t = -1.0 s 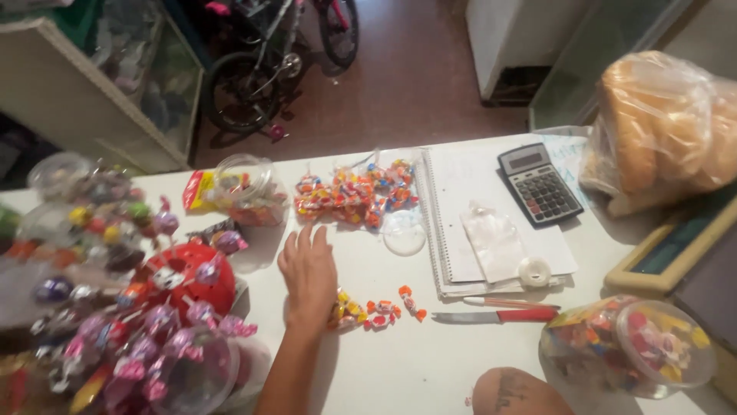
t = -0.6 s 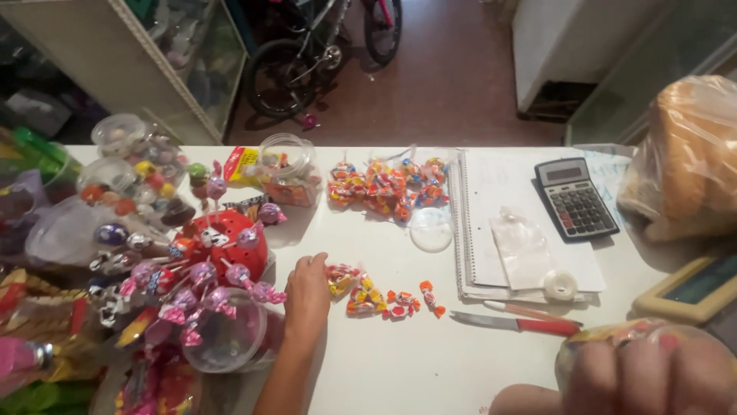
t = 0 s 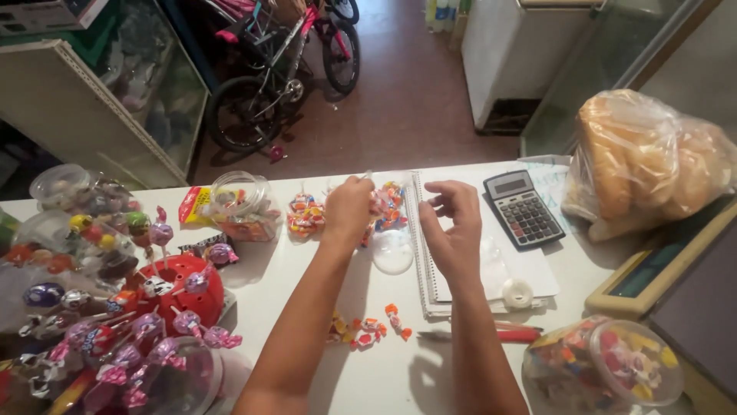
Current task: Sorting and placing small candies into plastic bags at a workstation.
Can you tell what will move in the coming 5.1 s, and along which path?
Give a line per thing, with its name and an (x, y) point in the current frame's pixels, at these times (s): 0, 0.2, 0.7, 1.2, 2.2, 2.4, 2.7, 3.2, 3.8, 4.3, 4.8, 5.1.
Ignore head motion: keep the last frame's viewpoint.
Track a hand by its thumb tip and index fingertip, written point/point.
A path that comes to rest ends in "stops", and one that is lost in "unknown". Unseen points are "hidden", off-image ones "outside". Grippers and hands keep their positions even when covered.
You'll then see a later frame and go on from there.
small bag of mixed candies: (373, 207) (373, 209) (339, 226) (339, 226) hidden hidden hidden hidden hidden hidden hidden hidden
small bag of yellow candies: (341, 330) (341, 330) (336, 326) (310, 242) stops
bunch of loose orange-wrapped candies: (378, 329) (378, 329) (378, 329) (378, 329) (389, 330) (381, 332) (383, 327) (383, 327) (406, 328) (413, 337) (418, 341) (415, 343)
lidded clear jar of colorful candies: (601, 365) (601, 365) (601, 365) (601, 365) (601, 365) (601, 365) (601, 365) (601, 365) (595, 370) (596, 369) (601, 366) (628, 365)
left hand: (368, 201)/(368, 196) (372, 195)/(369, 190) (336, 317)/(320, 316) (319, 252)/(306, 246) (373, 356)/(371, 332) (360, 345)/(344, 348) (366, 366)/(354, 337) (388, 374)/(379, 331) (425, 358)/(397, 303) (421, 364)/(403, 309) (420, 369)/(416, 324) (409, 359)/(418, 324)
right hand: (424, 203)/(429, 185) (434, 201)/(443, 183) (418, 208)/(428, 189) (410, 213)/(419, 192) (409, 229)/(414, 207) (403, 231)/(405, 221) (418, 308)/(421, 292) (560, 360)/(682, 329) (582, 383)/(688, 349) (584, 377)/(689, 351) (590, 370)/(693, 348) (618, 359)/outside

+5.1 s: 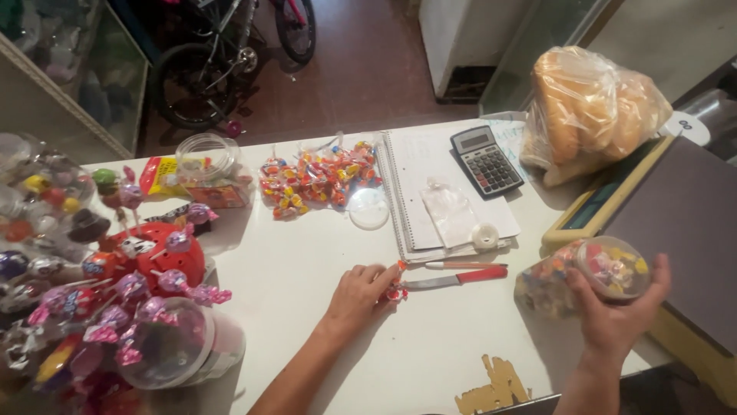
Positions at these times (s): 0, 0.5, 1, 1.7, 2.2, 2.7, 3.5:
bunch of loose orange-wrapped candies: (396, 287) (402, 282) (399, 287) (406, 294) (415, 296) (390, 267) (428, 227)
red-handled knife: (456, 279) (456, 279) (464, 290) (456, 209) (451, 216) stops
round white plastic lid: (368, 207) (368, 207) (368, 207) (368, 207) (366, 209) (436, 194) (446, 188)
left hand: (392, 303)/(398, 269) (394, 286)/(397, 288) (387, 297)/(394, 297) (399, 302)/(403, 296) (395, 308)/(406, 302) (395, 281)/(395, 270) (327, 229)/(303, 211)
right hand: (572, 271)/(662, 253) (503, 286)/(498, 273) (475, 297)/(474, 293) (464, 227)/(456, 208) (369, 230)/(375, 190) (416, 209)/(434, 169) (473, 303)/(472, 277)

